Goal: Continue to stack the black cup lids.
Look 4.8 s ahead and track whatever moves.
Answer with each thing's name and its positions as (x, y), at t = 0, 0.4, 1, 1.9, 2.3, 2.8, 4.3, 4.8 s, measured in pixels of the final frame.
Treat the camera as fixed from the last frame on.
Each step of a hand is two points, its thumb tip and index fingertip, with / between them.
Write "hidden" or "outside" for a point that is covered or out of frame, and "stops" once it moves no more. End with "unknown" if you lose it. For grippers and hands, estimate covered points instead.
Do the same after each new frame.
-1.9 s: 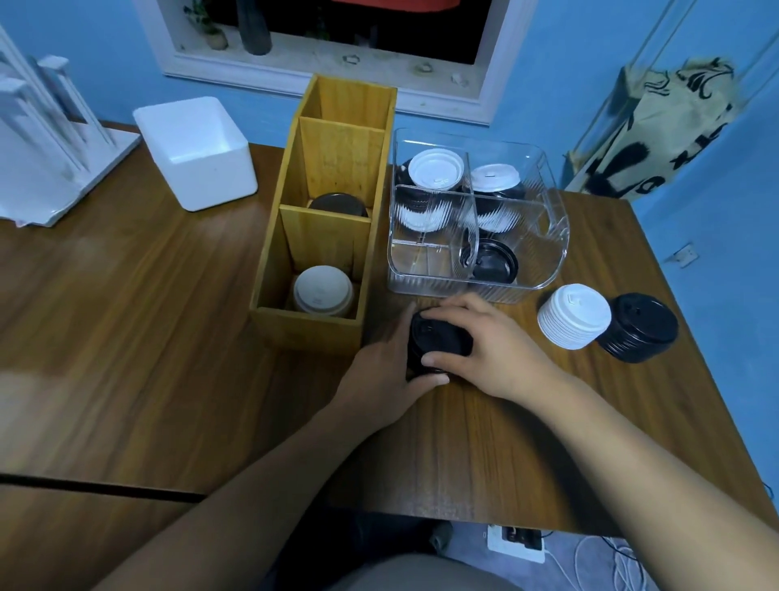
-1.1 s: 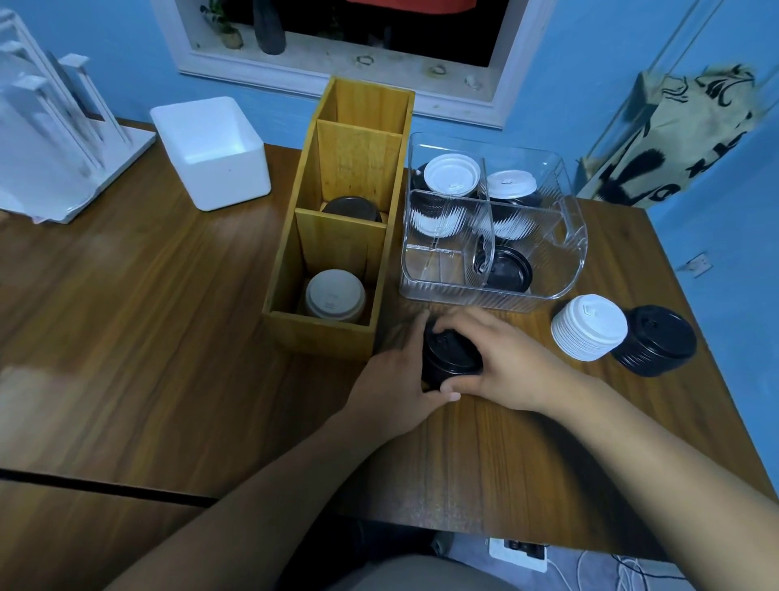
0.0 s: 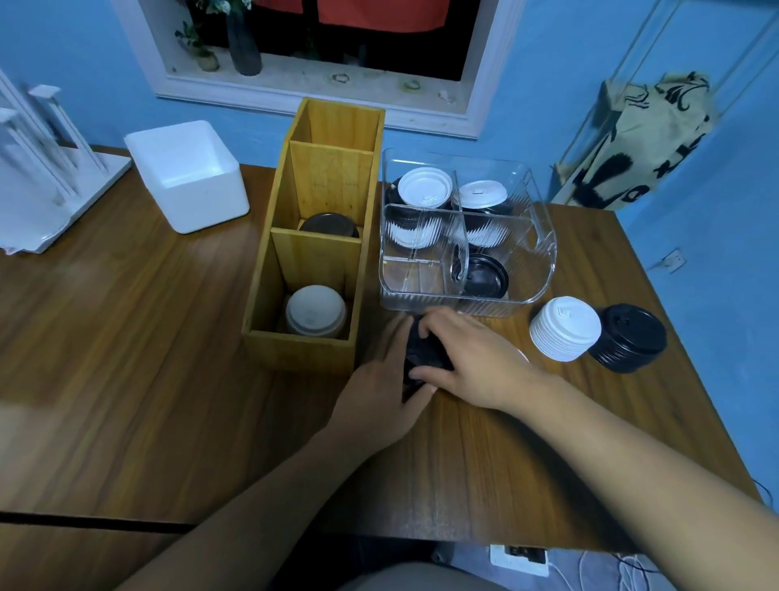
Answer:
short stack of black cup lids: (483, 277) (485, 275) (485, 273) (479, 449) (469, 451) stops
black cup lid: hidden hidden hidden hidden (491, 442) (549, 444) (428, 345) hidden
right hand: (412, 378)/(425, 340) (490, 271)/(493, 266) (485, 267)/(489, 266) (506, 451)/(494, 412) (471, 489)/(470, 399) (540, 438)/(567, 402) (410, 376)/(424, 316) (470, 459)/(481, 404)

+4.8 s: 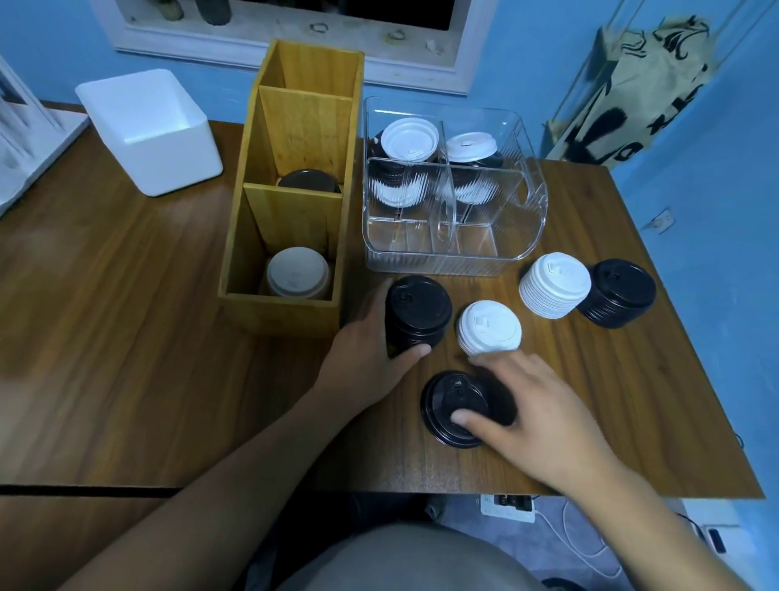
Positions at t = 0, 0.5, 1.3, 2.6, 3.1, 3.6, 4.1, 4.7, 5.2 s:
stack of black cup lids: (417, 313) (418, 315) (417, 324) (415, 323) (414, 321) (417, 320) (506, 295) (656, 261) (645, 271)
short stack of black cup lids: (458, 408) (454, 399) (425, 307) (444, 296) (420, 313) (421, 312) hidden hidden hidden
left hand: (427, 345)/(389, 275) (426, 346)/(390, 277) (427, 347)/(394, 274) (425, 351)/(388, 272) (426, 350)/(388, 273) (429, 350)/(391, 274) (513, 343)/(490, 260) (672, 298)/(644, 228) (639, 313)/(616, 240)
right hand: (458, 415)/(470, 362) (443, 435)/(452, 362) (422, 333)/(407, 276) (436, 335)/(422, 259) (417, 360)/(392, 284) (412, 353)/(398, 271) (499, 328)/(511, 252) (642, 286)/(661, 220) (661, 283)/(649, 237)

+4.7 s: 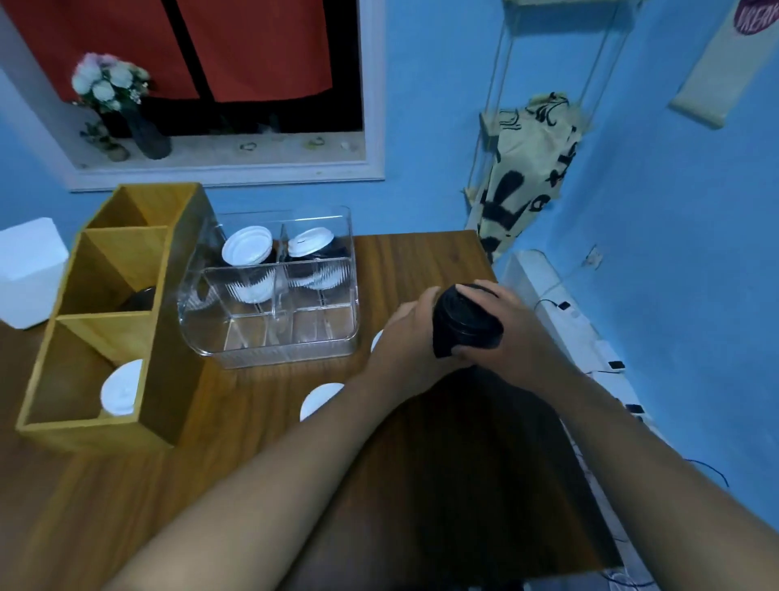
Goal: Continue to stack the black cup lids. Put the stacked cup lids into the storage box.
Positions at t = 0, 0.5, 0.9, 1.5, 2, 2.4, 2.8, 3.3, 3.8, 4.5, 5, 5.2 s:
stack of white cup lids: (320, 401) (320, 401) (320, 401) (320, 401) (336, 417) (398, 445) (421, 439) (393, 378) (392, 379) (386, 352) stops
left hand: (477, 358)/(446, 295) (465, 374)/(438, 306) (460, 378)/(428, 298) (371, 372)/(369, 325) (296, 438)/(313, 399) (362, 405)/(350, 341) (409, 383)/(372, 324) (406, 425)/(372, 357) (403, 423)/(377, 368) (370, 406)/(351, 360) (267, 273)/(249, 247) (260, 245)/(236, 216)
right hand: (454, 349)/(460, 285) (458, 346)/(456, 301) (453, 347)/(452, 304) (441, 384)/(441, 348) (329, 463)/(337, 415) (388, 487)/(401, 430) (408, 477)/(428, 425) (383, 409)/(405, 361) (385, 413)/(399, 371) (424, 423)/(421, 401) (303, 274)/(303, 259) (293, 243)/(301, 224)

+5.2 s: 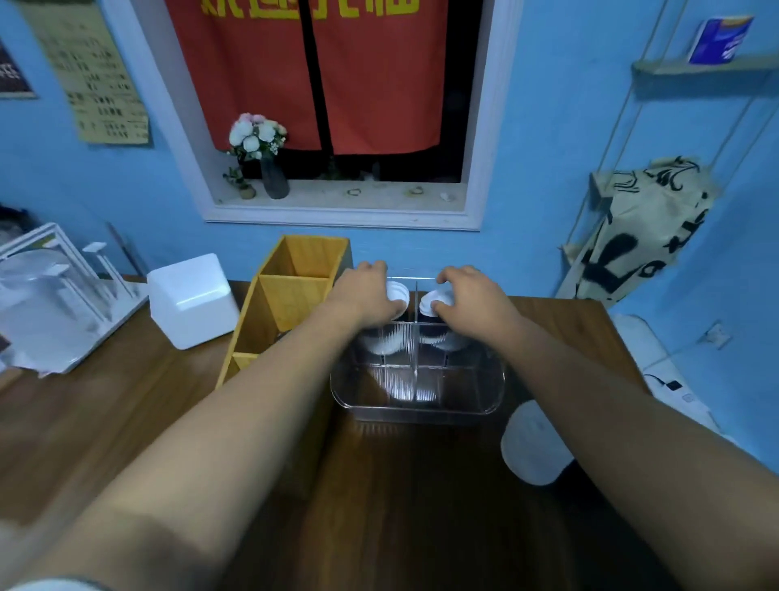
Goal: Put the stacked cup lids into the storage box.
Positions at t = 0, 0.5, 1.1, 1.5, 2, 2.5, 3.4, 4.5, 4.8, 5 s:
white cup lid: (396, 297) (406, 295) (395, 487) (378, 516) (389, 519) (415, 525) (422, 535) hidden hidden hidden
white cup lid: (436, 301) (434, 295) (456, 513) (458, 522) (458, 527) (473, 529) (430, 524) (444, 492) stops
short stack of black cup lids: hidden hidden (377, 308) (377, 308) (377, 308) (377, 308) (377, 308) (397, 305) (397, 301) (388, 280)
short stack of black cup lids: hidden hidden (445, 312) (445, 312) (445, 312) (445, 312) (445, 312) (432, 301) (430, 294) (444, 300)
left hand: (403, 303)/(381, 272) (408, 311)/(391, 286) (410, 517)/(394, 447) (387, 568)/(371, 473) (396, 556)/(381, 466) (422, 566)/(412, 474) (427, 564)/(423, 477) (402, 315)/(380, 294) (397, 315)/(382, 284) (396, 304)/(374, 266)
right hand: (435, 304)/(441, 285) (425, 303)/(439, 280) (436, 554)/(454, 491) (459, 566)/(461, 494) (461, 574)/(455, 495) (463, 565)/(474, 499) (425, 559)/(417, 497) (422, 307)/(443, 297) (420, 302)/(437, 280) (427, 311)/(445, 281)

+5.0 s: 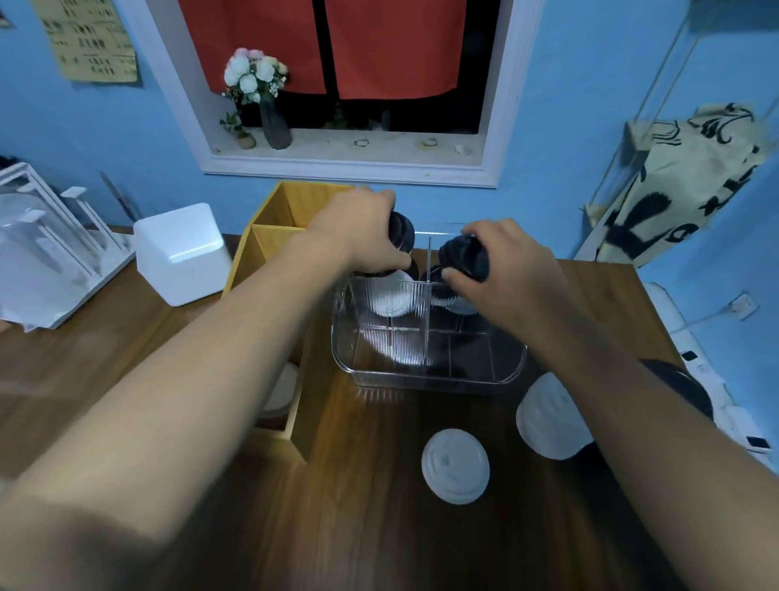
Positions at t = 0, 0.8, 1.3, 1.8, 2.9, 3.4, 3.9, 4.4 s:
short stack of black cup lids: (399, 233) (378, 512) (372, 522) (372, 522) (367, 506) (447, 581) outside (444, 590)
black cup lid: hidden hidden outside (462, 572) hidden hidden hidden hidden
short stack of black cup lids: (464, 257) (468, 569) (541, 587) (556, 571) (462, 577) outside (480, 588) hidden
left hand: (407, 261)/(383, 216) (395, 560)/(366, 449) outside/(453, 524) outside/(441, 515) (381, 545)/(355, 456) outside/(454, 499) outside/(451, 517) outside/(437, 512)
right hand: (444, 269)/(466, 235) outside/(458, 516) outside/(521, 525) outside/(539, 516) outside/(433, 533) outside/(465, 524) outside/(452, 525) outside/(442, 517)

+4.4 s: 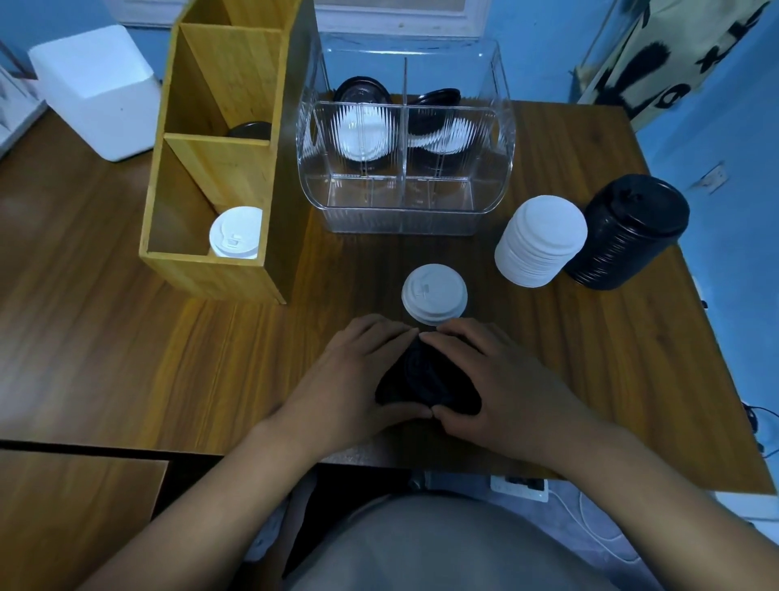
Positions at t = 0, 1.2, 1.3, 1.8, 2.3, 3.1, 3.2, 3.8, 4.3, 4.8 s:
short stack of black cup lids: (426, 375) (370, 287) (371, 286) (371, 274) (369, 276) (371, 290) (370, 289) (372, 293) (358, 295) (358, 289)
black cup lid: (433, 110) (433, 110) (433, 110) (427, 107) (443, 54) (445, 366) (442, 364) (422, 359) (374, 284) (385, 270)
left hand: (435, 407)/(418, 331) (385, 324)/(352, 244) (389, 320)/(357, 242) (393, 311)/(363, 241) (389, 313)/(361, 246) (382, 328)/(352, 251) (379, 328)/(347, 254) (380, 330)/(346, 255) (385, 332)/(344, 250) (385, 324)/(353, 253)
right hand: (433, 409)/(423, 332) (422, 292)/(424, 249) (431, 239)/(428, 207) (410, 109)/(431, 107) (427, 45)/(462, 63) (448, 367)/(466, 328) (424, 389)/(451, 328) (410, 394)/(415, 317) (362, 314)/(361, 243) (372, 292)/(375, 239)

